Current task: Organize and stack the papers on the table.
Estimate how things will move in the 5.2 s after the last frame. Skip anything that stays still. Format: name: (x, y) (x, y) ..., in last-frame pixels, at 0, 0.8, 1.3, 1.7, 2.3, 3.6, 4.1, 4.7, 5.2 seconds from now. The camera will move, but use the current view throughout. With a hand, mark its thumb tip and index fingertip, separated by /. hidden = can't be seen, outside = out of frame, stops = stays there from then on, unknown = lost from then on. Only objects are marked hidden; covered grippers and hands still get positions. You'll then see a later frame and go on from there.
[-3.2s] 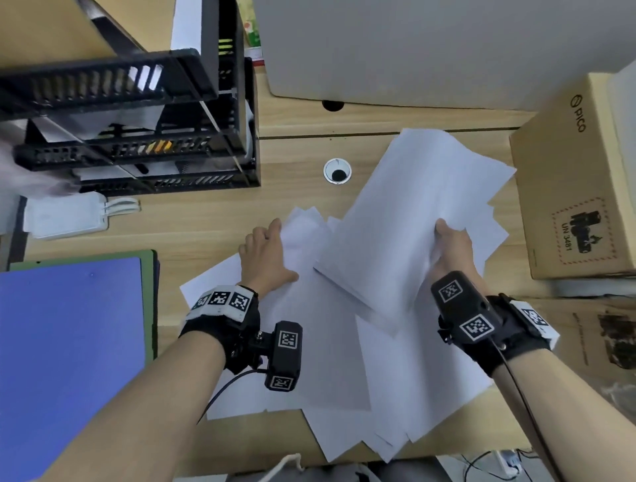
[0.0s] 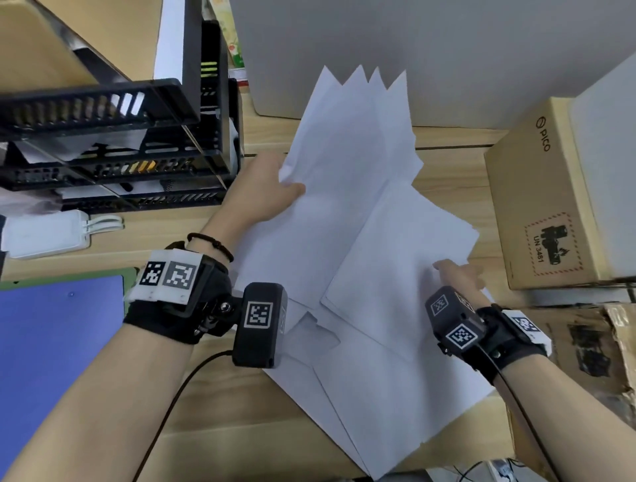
stack of white paper sheets: (353, 214) (282, 146) (324, 180) (364, 204) (451, 180) (338, 263) (343, 238) (342, 203) (345, 193)
left hand: (303, 182)/(303, 182) (221, 136)/(215, 112) (275, 199)/(271, 181) (325, 198)/(321, 176) (432, 187)/(441, 163) (311, 275)/(307, 263) (311, 196)/(309, 185) (297, 204)/(290, 178) (291, 211)/(288, 186)
right hand: (438, 267)/(466, 270) (357, 207)/(350, 216) unknown

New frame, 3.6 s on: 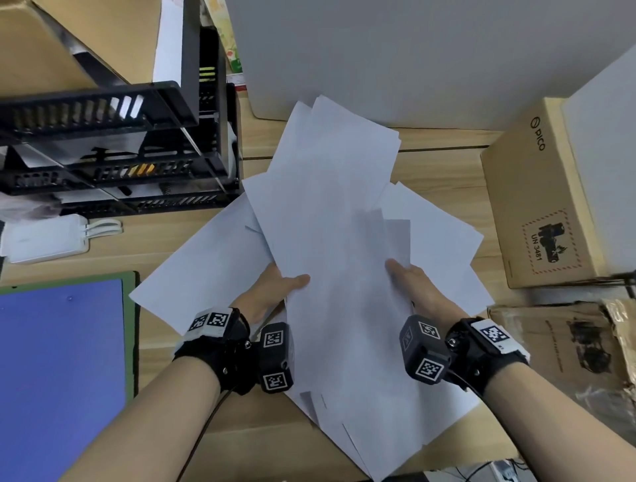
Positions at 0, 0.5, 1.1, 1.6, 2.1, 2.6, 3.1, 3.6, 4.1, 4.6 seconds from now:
stack of white paper sheets: (338, 263) (343, 238) (342, 203) (345, 193) (327, 172) (324, 245) (340, 261) (338, 260) (332, 269) (331, 282)
left hand: (311, 276)/(307, 264) (311, 196)/(309, 185) (297, 204)/(290, 178) (291, 211)/(288, 186) (286, 149)/(275, 127) (264, 204)/(261, 197) (274, 215)/(278, 219) (260, 201)/(266, 223) (240, 223)/(247, 238) (268, 243)/(274, 237)
right hand: (389, 266)/(379, 273) (387, 249)/(383, 231) (403, 231)/(398, 204) (399, 231)/(393, 207) (396, 189)/(393, 167) (388, 248)/(384, 255) (402, 263)/(397, 274) (393, 274)/(406, 285) (387, 267)/(393, 270) (371, 272)/(366, 268)

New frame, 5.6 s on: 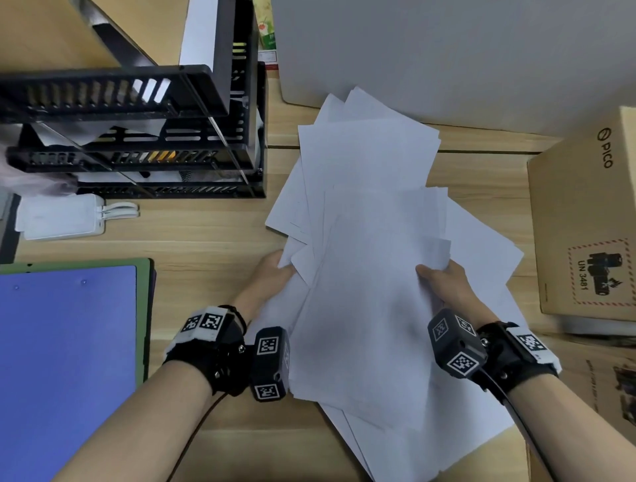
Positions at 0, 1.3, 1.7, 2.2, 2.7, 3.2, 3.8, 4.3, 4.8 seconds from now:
stack of white paper sheets: (368, 283) (368, 252) (385, 207) (349, 277) (359, 269) (371, 266) (378, 213) (399, 127) (376, 174)
left hand: (301, 260)/(304, 255) (308, 194)/(308, 196) (298, 179)/(301, 153) (295, 289)/(292, 271) (293, 269)/(307, 277) (309, 286)/(316, 284) (316, 249)/(324, 228) (333, 184)/(327, 162) (339, 200)/(326, 171)
right hand: (421, 269)/(419, 261) (433, 285)/(429, 282) (418, 279)/(416, 278) (408, 283)/(407, 285) (406, 274)/(403, 278) (416, 279)/(412, 282) (408, 248)/(403, 238) (444, 185)/(449, 161) (412, 216)/(422, 187)

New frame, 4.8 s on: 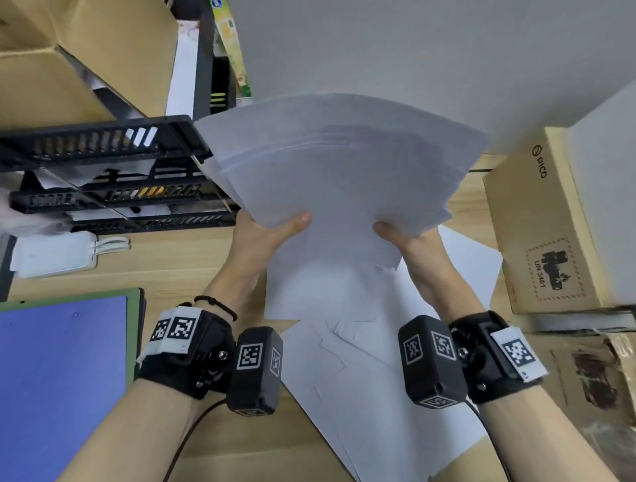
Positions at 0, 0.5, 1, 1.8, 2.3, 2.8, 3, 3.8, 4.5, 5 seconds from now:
stack of white paper sheets: (340, 194) (348, 161) (344, 183) (329, 224) (327, 224) (330, 195) (323, 209) (334, 240) (328, 236) (344, 183)
left hand: (309, 218)/(297, 194) (304, 207)/(295, 178) (289, 223)/(282, 194) (265, 237)/(275, 212) (267, 234)/(273, 208) (257, 197)/(273, 175) (261, 224)/(271, 200) (296, 243)/(298, 255) (306, 238)/(284, 227) (318, 200)/(314, 180)
right hand: (375, 228)/(380, 202) (389, 213)/(389, 191) (379, 226)/(387, 198) (394, 249)/(381, 220) (383, 244)/(377, 213) (397, 211)/(386, 196) (381, 232)/(366, 214) (383, 231)/(374, 237) (371, 228)/(361, 225) (367, 200)/(377, 203)

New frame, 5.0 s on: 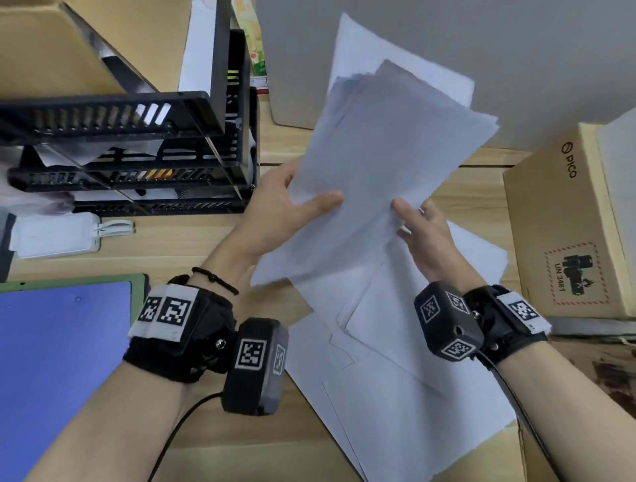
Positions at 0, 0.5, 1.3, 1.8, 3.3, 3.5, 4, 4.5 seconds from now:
stack of white paper sheets: (368, 174) (337, 207) (422, 293) (421, 300) (395, 151) (359, 184) (340, 227) (335, 228)
left hand: (343, 192)/(339, 170) (292, 224)/(277, 198) (360, 251)/(359, 240) (375, 265)/(367, 246) (328, 203)/(321, 164) (303, 213)/(296, 185) (274, 238)/(272, 203) (276, 254)/(279, 225)
right hand: (390, 194)/(397, 197) (395, 226)/(387, 208) (476, 287)/(485, 286) (476, 309)/(479, 307) (473, 181)/(469, 165) (418, 214)/(415, 204) (395, 243)/(393, 233) (384, 241)/(381, 220)

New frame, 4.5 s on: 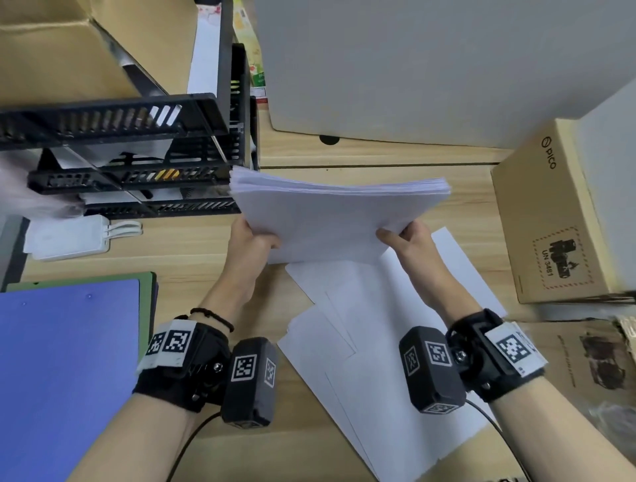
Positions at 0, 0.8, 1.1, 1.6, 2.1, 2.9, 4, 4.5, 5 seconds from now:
stack of white paper sheets: (333, 219) (335, 214) (337, 212) (342, 211) (333, 291) (369, 198) (354, 237) (362, 221) (358, 208)
left hand: (278, 244)/(280, 217) (282, 243)/(280, 209) (287, 235)/(281, 202) (284, 216)/(268, 201) (311, 247)/(313, 244) (288, 211)/(287, 183) (265, 246)/(279, 218) (272, 233)/(280, 211) (268, 222)/(273, 201)
right hand: (379, 229)/(376, 211) (383, 224)/(382, 206) (385, 227)/(386, 207) (406, 193)/(398, 207) (373, 241)/(374, 248) (446, 224)/(449, 206) (429, 251)/(423, 242) (440, 236)/(438, 224) (438, 229)/(431, 210)

